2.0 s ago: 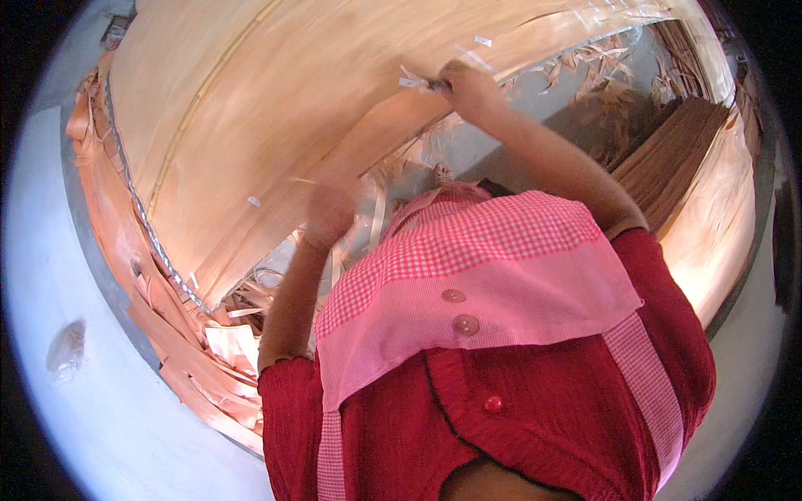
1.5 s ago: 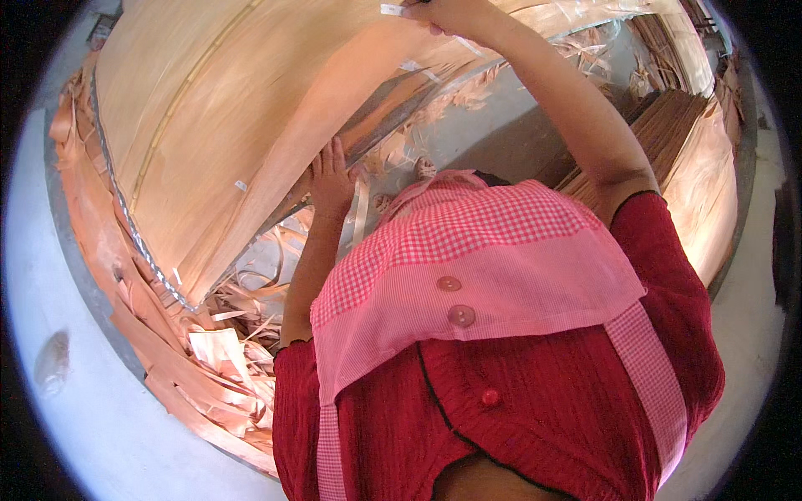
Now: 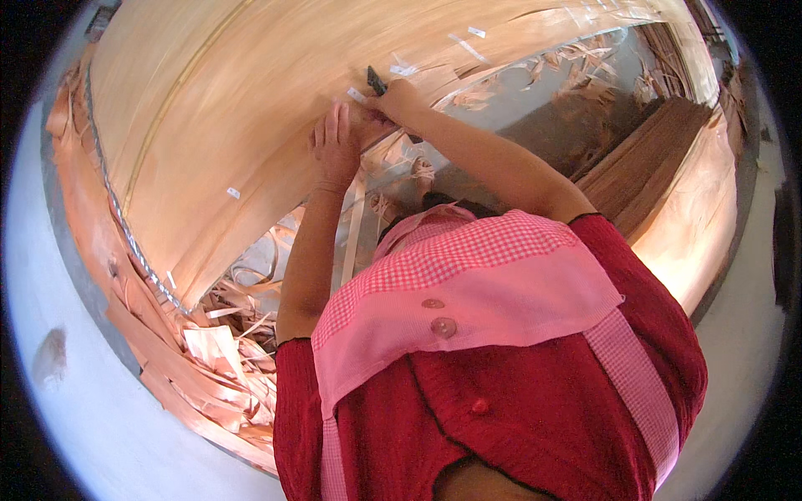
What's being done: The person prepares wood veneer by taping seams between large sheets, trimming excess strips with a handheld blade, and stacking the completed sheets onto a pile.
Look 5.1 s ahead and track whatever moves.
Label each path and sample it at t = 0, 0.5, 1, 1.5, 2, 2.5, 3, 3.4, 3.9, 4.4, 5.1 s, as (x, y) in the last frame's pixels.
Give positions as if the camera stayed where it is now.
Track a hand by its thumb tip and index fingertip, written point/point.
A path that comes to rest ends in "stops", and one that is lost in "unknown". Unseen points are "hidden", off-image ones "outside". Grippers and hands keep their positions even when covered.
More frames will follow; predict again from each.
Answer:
black utility knife: (377, 83) (432, 90) (470, 80) (462, 80) (454, 80) (462, 83) (476, 87) (446, 88) (423, 99) (432, 77) (459, 73)
large taped veneer sheet: (257, 75) (296, 38) (301, 28) (310, 25) (414, 18) stops
left hand: (352, 134)/(347, 109) (369, 119)/(360, 94) (401, 118)/(401, 103) (370, 91)/(372, 91) (406, 114)/(407, 100) (419, 127)/(425, 98) (419, 116)/(429, 99) (409, 112)/(417, 95) (401, 116)/(403, 99) (421, 114)/(422, 97) (426, 111)/(423, 99)
right hand: (367, 102)/(379, 107) (419, 98)/(426, 99) (454, 90)/(457, 85) (445, 83)/(446, 82) (444, 82)/(454, 75) (448, 84)/(451, 82) (482, 100)/(480, 93) (459, 84)/(439, 85) (435, 97)/(418, 96) (445, 68)/(424, 74) (465, 77)/(460, 68)

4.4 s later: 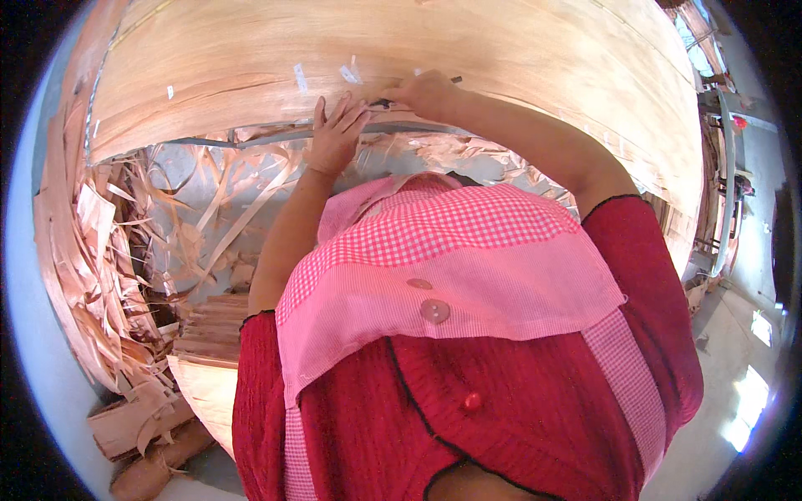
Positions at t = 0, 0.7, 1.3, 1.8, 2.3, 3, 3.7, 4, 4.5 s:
black utility knife: (386, 101) (413, 113) (413, 110) (426, 114) (424, 128) (446, 110) (432, 84) (434, 42) (379, 91)
left hand: (354, 128)/(365, 114) (359, 127)/(363, 115) (362, 130)/(365, 117) (359, 122)/(357, 105) (378, 149)/(377, 145) (346, 156)/(347, 134) (361, 108)/(364, 99) (360, 109)/(368, 95) (360, 114)/(370, 98)
right hand: (403, 100)/(381, 94) (415, 120)/(418, 110) (418, 118)/(419, 109) (421, 129)/(423, 118) (422, 143)/(418, 129) (430, 129)/(433, 130) (418, 100)/(421, 98) (435, 50)/(446, 35) (393, 101)/(396, 93)

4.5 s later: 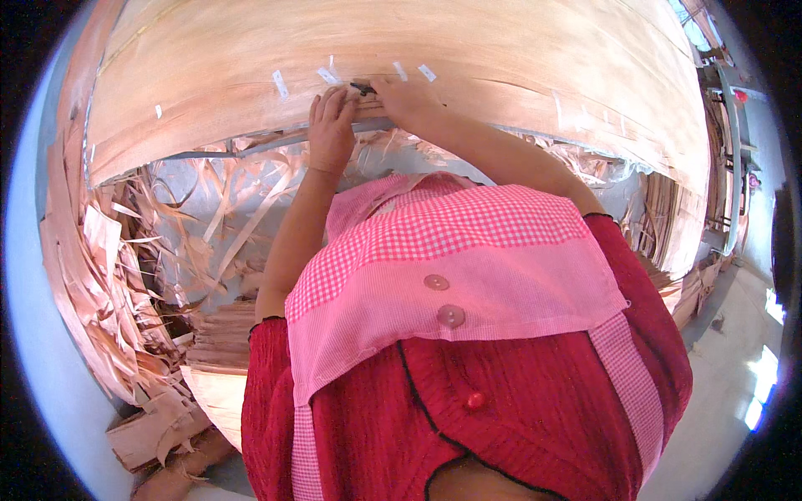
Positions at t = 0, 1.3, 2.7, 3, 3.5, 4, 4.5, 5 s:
black utility knife: (365, 88) (387, 105) (418, 77) (420, 83) (387, 82) (308, 112) (159, 133) (105, 104)
left hand: (346, 113)/(355, 96) (347, 117)/(356, 97) (370, 104)/(368, 96) (323, 135)/(321, 127) (373, 140)/(372, 113) (310, 241)/(312, 234) (223, 297)/(220, 289) (132, 269)/(135, 263)
right hand: (379, 97)/(382, 88) (405, 123)/(404, 112) (407, 95)/(409, 93) (413, 103)/(408, 95) (382, 104)/(391, 95) (305, 133)/(299, 116) (156, 154)/(160, 143) (107, 104)/(104, 96)

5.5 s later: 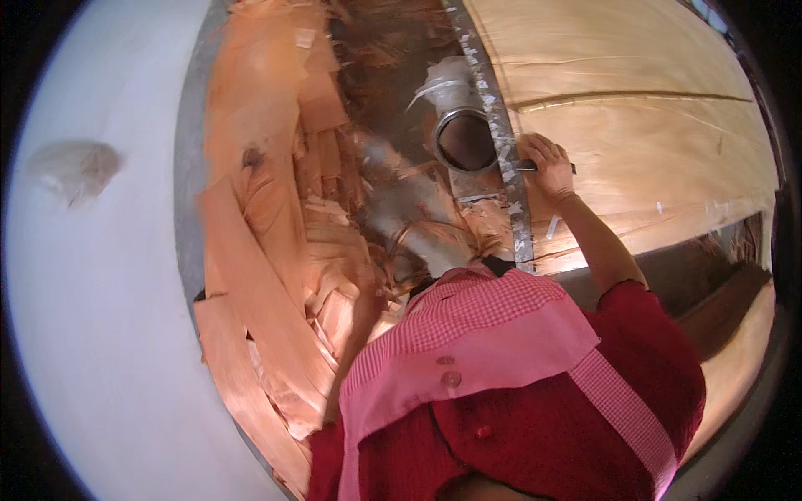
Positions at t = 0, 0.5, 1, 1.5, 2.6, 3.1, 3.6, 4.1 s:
black utility knife: (531, 165) (527, 170) (462, 142) (481, 245) (444, 181) (479, 164) (451, 139) (405, 160)
long white tape strip: hidden hidden (427, 135) (459, 183) (427, 157) (422, 116) (376, 72) (389, 143)
left hand: (393, 295)/(393, 289) (435, 96)/(433, 90) (434, 146)/(428, 144) (445, 151)/(448, 149) (427, 152)/(437, 152) (461, 147)/(456, 149) (331, 22)/(328, 25) (383, 126)/(397, 115)
right hand: (528, 171)/(523, 148) (532, 166)/(527, 148) (449, 127)/(441, 131) (474, 249)/(478, 239) (435, 180)/(440, 180) (457, 152)/(462, 144) (447, 138)/(452, 133) (386, 170)/(388, 169)

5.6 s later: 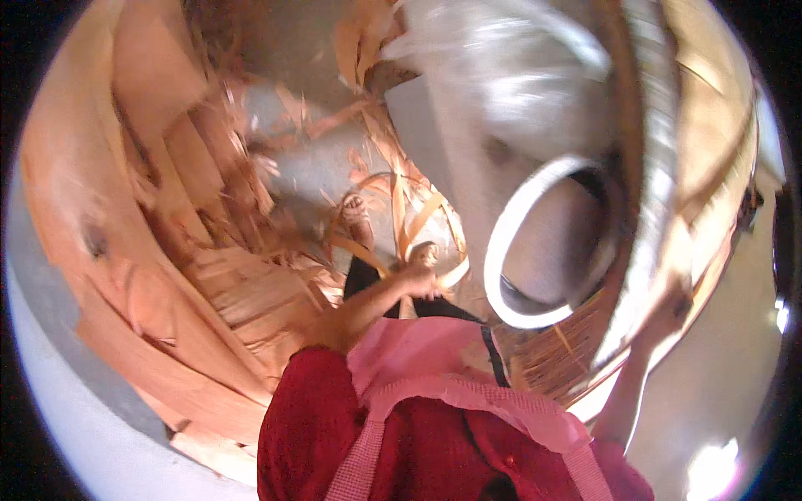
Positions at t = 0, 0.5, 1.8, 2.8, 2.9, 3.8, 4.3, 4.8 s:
black utility knife: (682, 304) (668, 298) (732, 238) (729, 227) (720, 229) (725, 184) (724, 196) (712, 218)
long white tape strip: (640, 395) (621, 320) (728, 240) (749, 177) stops
long narrow veneer strip: (420, 225) (226, 382) (730, 259) (728, 243) (721, 253) (720, 204) (718, 208) (716, 214)
right hand: (671, 295)/(682, 290) (665, 305)/(669, 296) (731, 244)/(728, 240) (729, 240)/(723, 231) (719, 242)/(715, 234) (725, 188)/(726, 180) (724, 199)/(721, 196) (716, 214)/(712, 212)

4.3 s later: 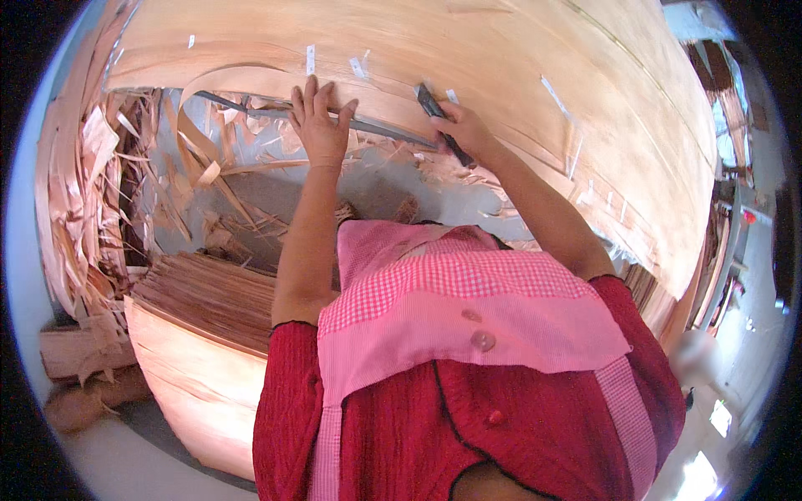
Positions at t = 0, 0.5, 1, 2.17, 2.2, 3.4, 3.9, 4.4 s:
black utility knife: (440, 121) (334, 105) (394, 96) (469, 209) (467, 219) (473, 147) (460, 161) (465, 151)
long white tape strip: (575, 125) (575, 125) (575, 125) (575, 125) (575, 125) (458, 152) (450, 167) (456, 164)
long narrow veneer strip: (378, 110) (365, 115) (378, 111) (422, 146) (418, 155) (404, 148) (409, 155) (410, 160)
left hand: (355, 103)/(331, 84) (361, 106)/(298, 82) (360, 107)/(321, 80) (364, 129)/(386, 104) (364, 129)/(387, 105) (412, 148)/(424, 122) (425, 151)/(441, 132) (426, 150)/(441, 128)
right hand: (434, 121)/(431, 121) (351, 102)/(339, 98) (423, 102)/(406, 92) (474, 209)/(477, 203) (471, 222)/(473, 215) (448, 152)/(439, 146) (439, 163)/(434, 160) (442, 165)/(444, 166)

